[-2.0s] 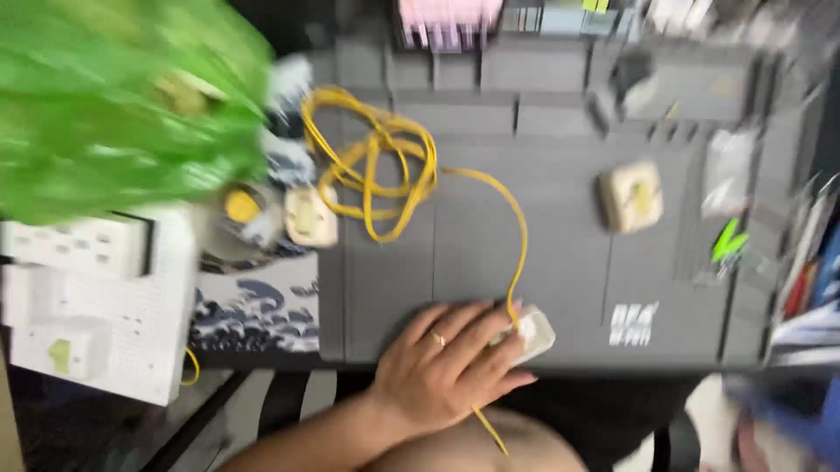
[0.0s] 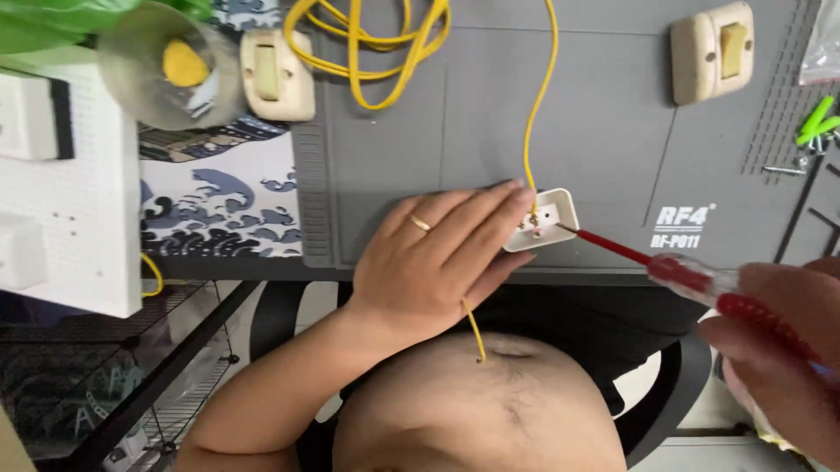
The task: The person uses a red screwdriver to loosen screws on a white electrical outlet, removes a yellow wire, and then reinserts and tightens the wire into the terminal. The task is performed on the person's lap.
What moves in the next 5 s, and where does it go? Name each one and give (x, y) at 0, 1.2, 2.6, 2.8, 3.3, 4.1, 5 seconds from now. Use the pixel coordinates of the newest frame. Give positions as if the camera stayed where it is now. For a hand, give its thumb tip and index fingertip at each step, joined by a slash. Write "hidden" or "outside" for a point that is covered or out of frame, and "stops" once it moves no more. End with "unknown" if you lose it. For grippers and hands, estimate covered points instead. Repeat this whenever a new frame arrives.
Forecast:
red screwdriver: (696, 281) (590, 302) (606, 303) (595, 309) (606, 285) (614, 278) (628, 274)
open white electrical outlet housing: (541, 220) (528, 236) (523, 237) (523, 240) (523, 237) stops
left hand: (530, 245)/(527, 192) (516, 248)/(528, 219) (508, 253)/(522, 225) (494, 248)/(522, 224) (494, 244)/(519, 219) stops
right hand: (729, 344)/(737, 265) (591, 311)/(617, 306) (582, 436)/(628, 293) outside/(608, 296) (599, 328)/(654, 302) (622, 299)/(673, 295) (621, 291)/(689, 293)

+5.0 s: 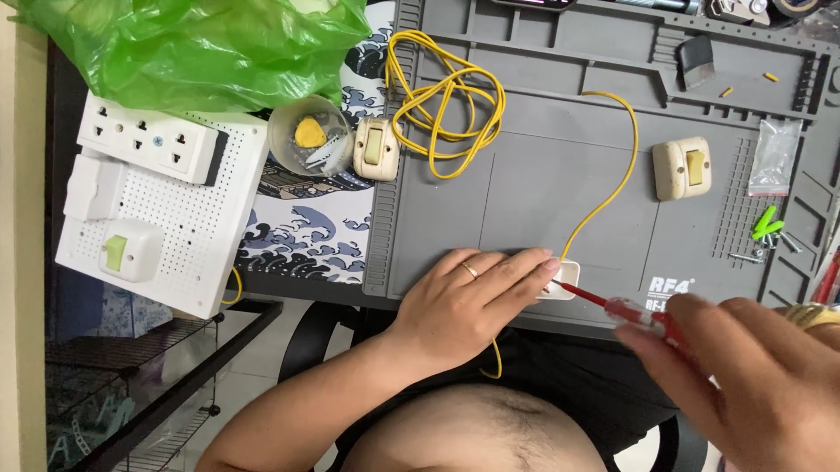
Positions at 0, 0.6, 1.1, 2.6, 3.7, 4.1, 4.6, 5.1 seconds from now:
red screwdriver: (633, 315) (622, 325) (628, 325) (633, 327) (619, 320) (615, 319) stops
right hand: (628, 327)/(679, 332) (624, 341)/(654, 327) (627, 339)/(666, 328) (646, 374)/(630, 322) (641, 350)/(626, 313) (656, 349)/(627, 296) (652, 355)/(620, 291) (664, 340)/(622, 290)

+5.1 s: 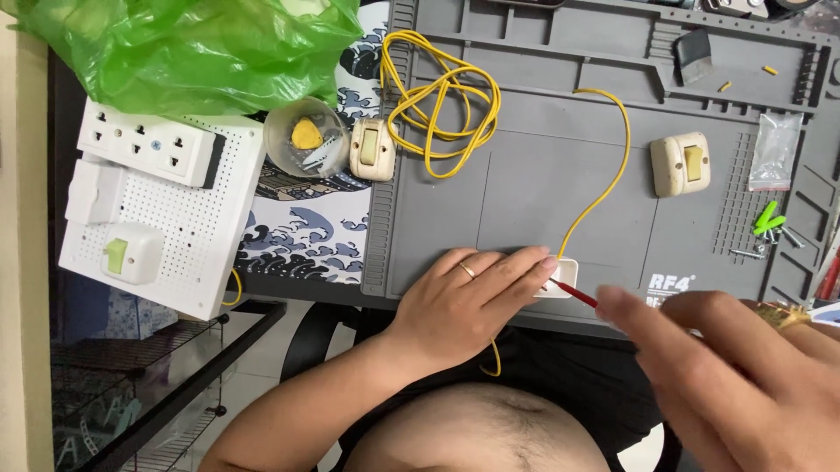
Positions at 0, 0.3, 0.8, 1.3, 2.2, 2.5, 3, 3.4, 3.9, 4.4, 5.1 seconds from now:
red screwdriver: (606, 311) (610, 312) (616, 311) (621, 317) (633, 317) (629, 316) (626, 320) (608, 318) (623, 319) (703, 273) (724, 289)
left hand: (531, 283)/(549, 264) (531, 281)/(548, 265) (530, 283)/(550, 264) (539, 288)/(554, 257) (540, 286)/(549, 249) (539, 284)/(548, 249) (541, 285)/(550, 250) (543, 284)/(549, 249) (541, 284)/(548, 249) (541, 290)/(545, 243) (545, 287)/(548, 238)
right hand: (659, 337)/(616, 286) (669, 338)/(616, 292) (653, 347)/(624, 289) (647, 339)/(616, 300) (664, 346)/(637, 313) (654, 343)/(636, 317) (660, 334)/(624, 326) (637, 341)/(609, 317) (653, 342)/(624, 323) (719, 301)/(739, 273) (669, 263)/(705, 305)

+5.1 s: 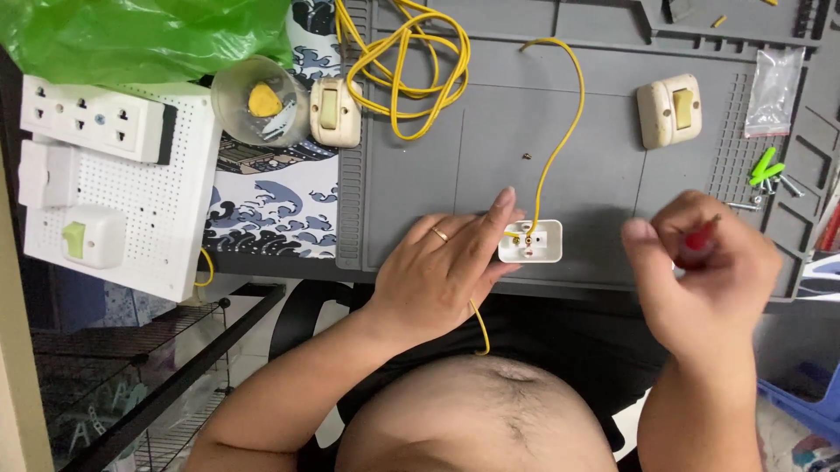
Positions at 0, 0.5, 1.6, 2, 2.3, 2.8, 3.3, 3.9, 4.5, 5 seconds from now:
red screwdriver: (696, 244) (601, 209) (652, 294) (628, 332) (598, 335) (588, 337) (635, 346) (804, 273) outside (796, 96)
open white electrical outlet housing: (530, 241) (532, 242) (536, 240) (537, 239) (540, 239) (540, 238) (530, 224) (518, 232) stops
short yellow wire: (577, 118) (633, 117) (671, 291) (647, 333) (609, 335) (604, 340) (652, 335) outside outside (710, 38)
left hand: (514, 253)/(507, 200) (512, 247)/(512, 203) (518, 250)/(532, 220) (523, 247)/(530, 205) (522, 245)/(530, 204) (528, 248)/(531, 204) (524, 247)/(528, 199) (464, 300)/(505, 213) (431, 288)/(478, 241) outside
right hand: (639, 221)/(676, 262) (546, 208)/(555, 217) (585, 254)/(596, 263) (570, 254)/(577, 275) (577, 257)/(564, 278) (564, 260)/(566, 282) (574, 265)/(581, 278) (702, 228)/(700, 222) (709, 4)/(722, 22) (729, 28)/(718, 56)

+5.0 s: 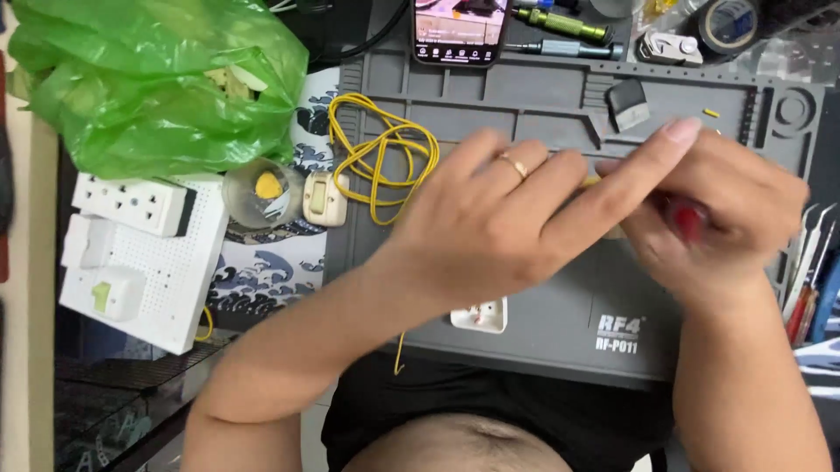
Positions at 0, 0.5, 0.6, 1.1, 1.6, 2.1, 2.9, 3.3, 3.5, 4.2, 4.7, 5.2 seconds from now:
red screwdriver: (686, 220) (719, 200) (717, 194) (679, 221) (681, 234) (707, 189) (676, 250) (667, 207) (652, 176) (666, 293) (666, 214) (659, 234)
short yellow wire: (591, 181) (577, 156) (575, 151) (571, 170) (574, 169) (580, 178) (518, 201) (560, 223) (558, 203) (510, 227) (560, 225) (506, 193)
left hand: (602, 156)/(670, 125) (544, 152)/(513, 169) (538, 152)/(510, 167) (548, 177)/(550, 176) (550, 173)/(547, 173) (539, 163)/(545, 178) (545, 201)/(553, 241) (539, 218)/(529, 233) (521, 195)/(511, 206) (538, 227)/(546, 244) (543, 224)/(537, 235) (531, 182)/(524, 209)
right hand: (630, 160)/(623, 180) (628, 152)/(639, 145) (628, 146)/(639, 145) (585, 164)/(605, 153) (595, 161)/(618, 157) (603, 167)/(615, 172) (600, 198)/(613, 196) (579, 220)/(590, 223) (584, 196)/(589, 204) (630, 215)/(608, 196) (574, 226)/(585, 231) (580, 183)/(599, 173)

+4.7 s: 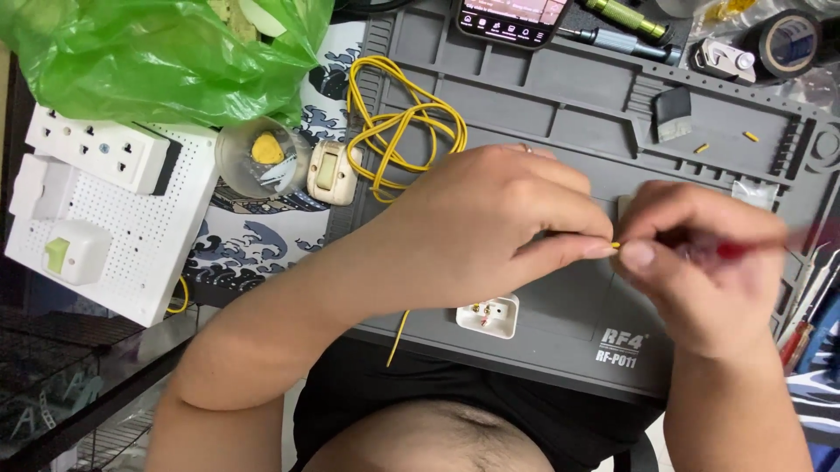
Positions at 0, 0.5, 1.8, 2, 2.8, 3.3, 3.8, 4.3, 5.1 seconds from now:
red screwdriver: (732, 249) (715, 267) (744, 264) (720, 281) (760, 205) (725, 281) (721, 264) (735, 205) (737, 274)
short yellow wire: (613, 245) (557, 201) (628, 203) (630, 206) stops
left hand: (606, 246)/(589, 254) (611, 200)/(586, 226) (610, 209)/(590, 219) (614, 213)/(601, 222) (593, 177)/(577, 206) (616, 207)/(599, 210) (610, 215)/(602, 217) (600, 177)/(574, 212) (614, 203)/(612, 217)
right hand: (625, 247)/(631, 252) (632, 198)/(655, 191) (638, 205)/(661, 195) (643, 202)/(664, 200) (660, 199)/(654, 191) (640, 192)/(668, 199) (647, 206)/(654, 201) (634, 203)/(646, 203) (636, 200)/(664, 198)

